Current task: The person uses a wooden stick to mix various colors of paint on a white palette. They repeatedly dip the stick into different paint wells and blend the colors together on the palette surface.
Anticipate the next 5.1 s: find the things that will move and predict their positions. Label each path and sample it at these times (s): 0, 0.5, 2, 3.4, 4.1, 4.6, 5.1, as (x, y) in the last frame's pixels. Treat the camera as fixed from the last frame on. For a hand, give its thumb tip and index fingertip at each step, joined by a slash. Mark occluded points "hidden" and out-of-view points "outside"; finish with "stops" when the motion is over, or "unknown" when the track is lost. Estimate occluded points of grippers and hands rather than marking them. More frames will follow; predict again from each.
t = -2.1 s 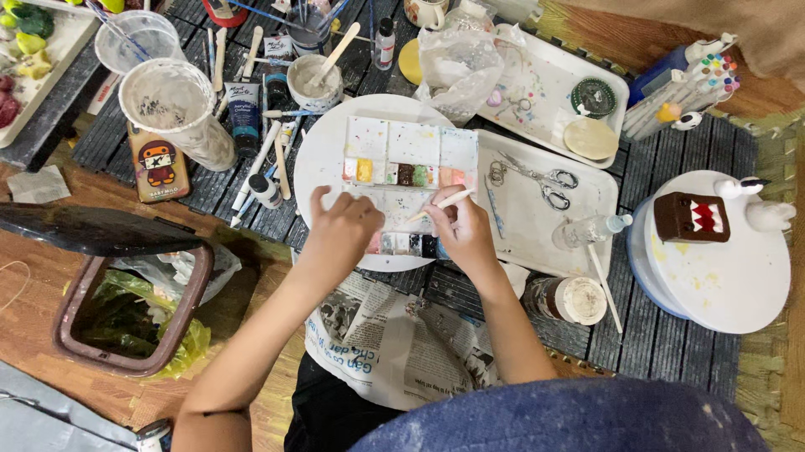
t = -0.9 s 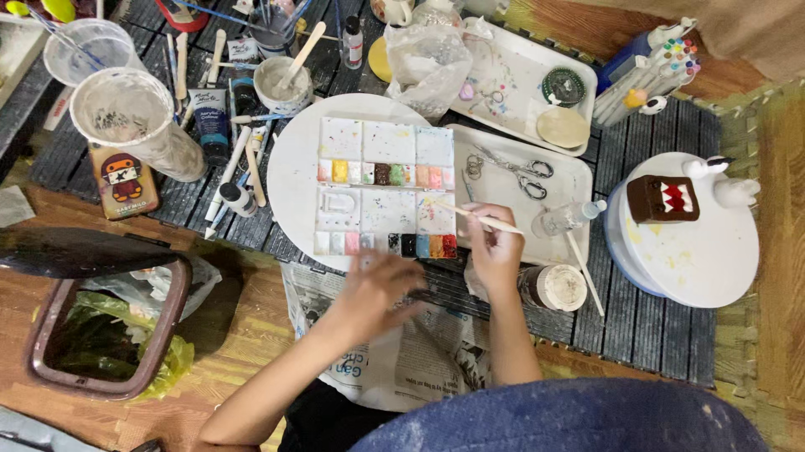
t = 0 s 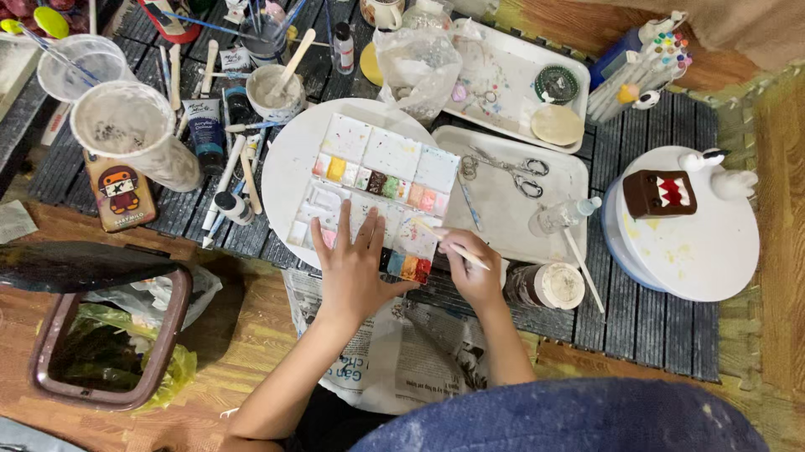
wooden mixing stick: (455, 247) (451, 246) (474, 251) (471, 233) (471, 240) (509, 247) (442, 217)
right hand: (446, 241)/(446, 238) (443, 241)/(446, 239) (466, 247)/(465, 244) (463, 236)/(461, 234) (453, 238)/(451, 235) (490, 228)/(485, 228) (444, 225)/(453, 212)

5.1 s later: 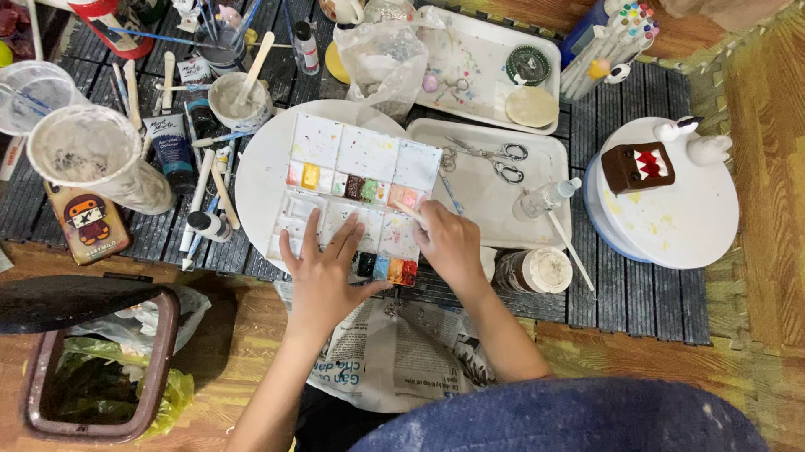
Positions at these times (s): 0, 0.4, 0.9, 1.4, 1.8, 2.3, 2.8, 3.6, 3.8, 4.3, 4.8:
wooden mixing stick: (414, 215) (426, 207) (436, 210) (441, 201) (444, 200) (439, 204) (433, 204) (438, 199) (420, 203) (436, 200) (467, 282)
right hand: (416, 222)/(424, 208) (420, 210)/(427, 203) (431, 211)/(434, 199) (427, 213)/(436, 201) (429, 214)/(439, 196) (428, 210)/(437, 198) (426, 216)/(433, 205) (425, 208)/(438, 199) (423, 213)/(434, 202) (425, 213)/(435, 201) (438, 306)/(446, 289)

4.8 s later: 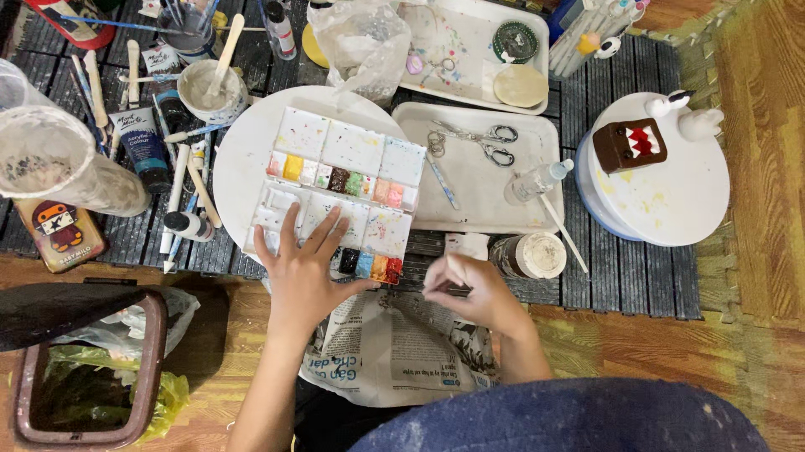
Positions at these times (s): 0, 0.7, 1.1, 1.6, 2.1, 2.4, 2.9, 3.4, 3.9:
wooden mixing stick: (455, 271) (433, 201) (431, 196) (434, 195) (431, 209) (424, 212) (414, 199) (403, 208) (460, 270)
right hand: (426, 297)/(434, 279) (414, 207)/(424, 194) (412, 214)/(427, 198) (412, 214)/(427, 199) (410, 215)/(424, 199) (411, 215)/(427, 209) (416, 211)/(423, 200) (419, 213)/(420, 201) (441, 287)/(442, 249)

